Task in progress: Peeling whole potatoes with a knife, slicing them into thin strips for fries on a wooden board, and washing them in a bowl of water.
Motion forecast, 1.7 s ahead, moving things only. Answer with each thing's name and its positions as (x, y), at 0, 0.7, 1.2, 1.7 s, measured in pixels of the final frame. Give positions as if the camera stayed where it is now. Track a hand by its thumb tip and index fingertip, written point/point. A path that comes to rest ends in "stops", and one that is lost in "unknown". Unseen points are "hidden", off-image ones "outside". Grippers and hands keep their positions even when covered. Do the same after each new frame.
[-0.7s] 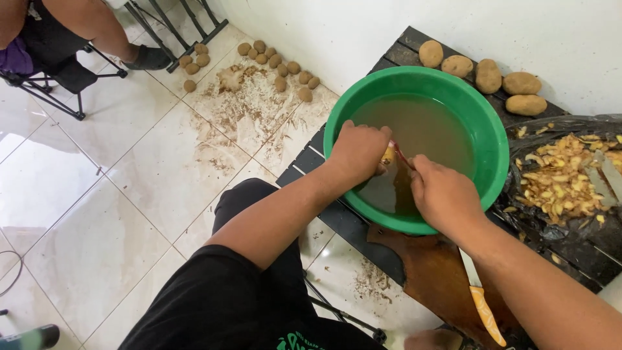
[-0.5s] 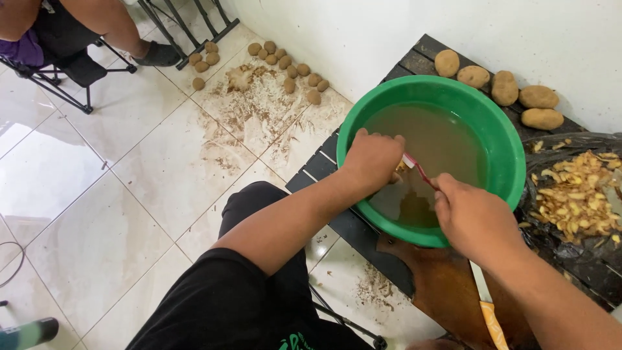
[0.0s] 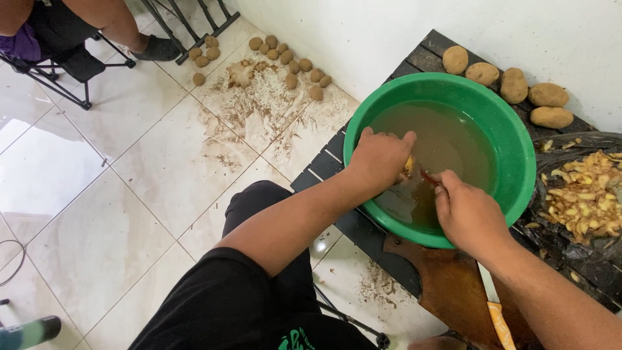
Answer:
left hand: (397, 180)/(399, 150) (399, 178)/(402, 150) (407, 174)/(415, 145) (405, 175)/(424, 149)
right hand: (441, 193)/(439, 191) (447, 190)/(446, 197) (444, 204)/(437, 200) (449, 219)/(440, 200)

